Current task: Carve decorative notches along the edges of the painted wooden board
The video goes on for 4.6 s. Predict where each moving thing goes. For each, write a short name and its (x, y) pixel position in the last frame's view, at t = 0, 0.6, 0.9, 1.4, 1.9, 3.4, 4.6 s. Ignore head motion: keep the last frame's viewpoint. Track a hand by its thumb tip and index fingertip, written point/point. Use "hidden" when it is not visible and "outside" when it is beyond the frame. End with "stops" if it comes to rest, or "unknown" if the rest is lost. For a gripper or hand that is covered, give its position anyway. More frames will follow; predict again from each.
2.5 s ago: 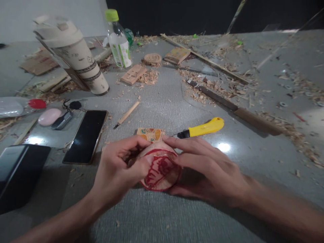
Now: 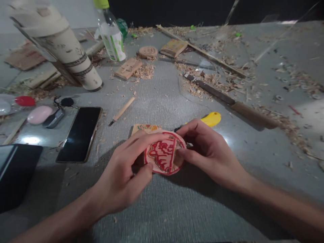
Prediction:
round wooden disc with red carved design: (165, 153) (164, 153) (162, 153) (162, 153) (166, 155) (161, 155) (158, 154)
left hand: (154, 163)/(175, 140) (153, 161)/(173, 140) (154, 163)/(172, 140) (152, 161)/(171, 137) (159, 166)/(175, 140) (156, 159)/(163, 142) (153, 161)/(162, 140)
right hand: (173, 152)/(178, 141) (172, 147)/(177, 141) (173, 147)/(175, 140) (174, 150)/(172, 137) (172, 154)/(167, 136) (176, 163)/(167, 133) (176, 156)/(168, 130)

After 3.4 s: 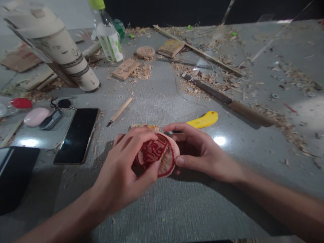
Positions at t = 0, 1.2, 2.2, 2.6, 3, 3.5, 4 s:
round wooden disc with red carved design: (158, 155) (155, 154) (157, 152) (156, 152) (156, 153) (156, 158) (157, 162)
left hand: (154, 159)/(161, 141) (151, 161)/(159, 140) (153, 160)/(159, 142) (154, 159)/(155, 141) (156, 163)/(156, 138) (148, 152)/(150, 130) (149, 151)/(150, 131)
right hand: (173, 163)/(164, 133) (173, 155)/(165, 129) (174, 159)/(166, 130) (174, 159)/(165, 132) (175, 160)/(165, 132) (174, 166)/(164, 146) (174, 165)/(163, 142)

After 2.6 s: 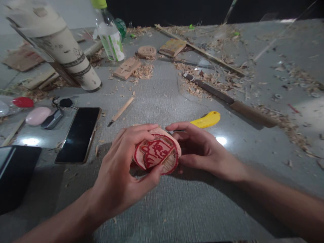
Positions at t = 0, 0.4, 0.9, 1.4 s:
round wooden disc with red carved design: (158, 152) (158, 153) (158, 159) (159, 163)
left hand: (156, 159)/(157, 141) (158, 163)/(158, 138) (150, 151)/(152, 130) (151, 151)/(152, 131)
right hand: (176, 160)/(167, 132) (177, 160)/(167, 132) (176, 166)/(165, 147) (177, 165)/(165, 142)

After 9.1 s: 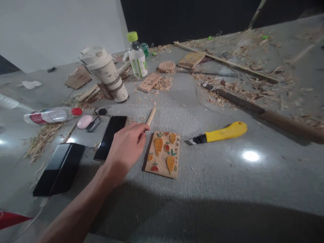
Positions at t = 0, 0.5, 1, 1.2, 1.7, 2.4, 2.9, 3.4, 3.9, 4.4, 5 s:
wooden board painted with carrots: (162, 154) (162, 154) (162, 154) (165, 158) (171, 152) (176, 155) (177, 151) (177, 146) (172, 149) stops
small wooden-handled carving knife: (149, 120) (150, 121) (181, 126) (197, 144) (212, 127) (210, 133) (210, 136) (209, 139) (194, 142) (199, 149) (199, 159)
left hand: (142, 133)/(150, 131) (142, 133)/(150, 130) (159, 140)/(157, 136) (166, 147)/(166, 138) (165, 150)/(170, 131) (167, 162)/(176, 132) (170, 159)/(176, 131) (180, 170)/(175, 139) (170, 174)/(173, 139) (170, 173)/(169, 127) (171, 172)/(168, 128)

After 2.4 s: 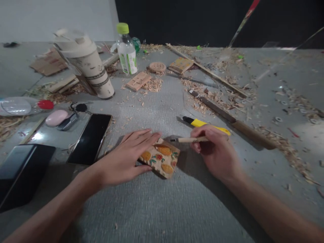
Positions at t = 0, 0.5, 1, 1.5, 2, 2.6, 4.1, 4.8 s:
wooden board painted with carrots: (161, 157) (162, 153) (162, 148) (157, 150) (158, 150) (158, 151) (160, 148) (160, 148)
small wooden-handled carving knife: (193, 140) (193, 143) (192, 145) (179, 147) (182, 153) (182, 163) (164, 137) hidden
left hand: (152, 165)/(162, 136) (155, 162)/(163, 134) (163, 173)/(161, 142) (153, 177)/(159, 142) (154, 176)/(156, 130) (155, 175)/(155, 131) (162, 172)/(152, 135) (161, 170)/(152, 138)
right hand: (202, 129)/(195, 137) (202, 129)/(195, 141) (197, 133)/(193, 141) (182, 151)/(175, 148) (177, 154)/(178, 157) (177, 163)/(185, 170) (155, 99)/(180, 135) (153, 98)/(179, 132)

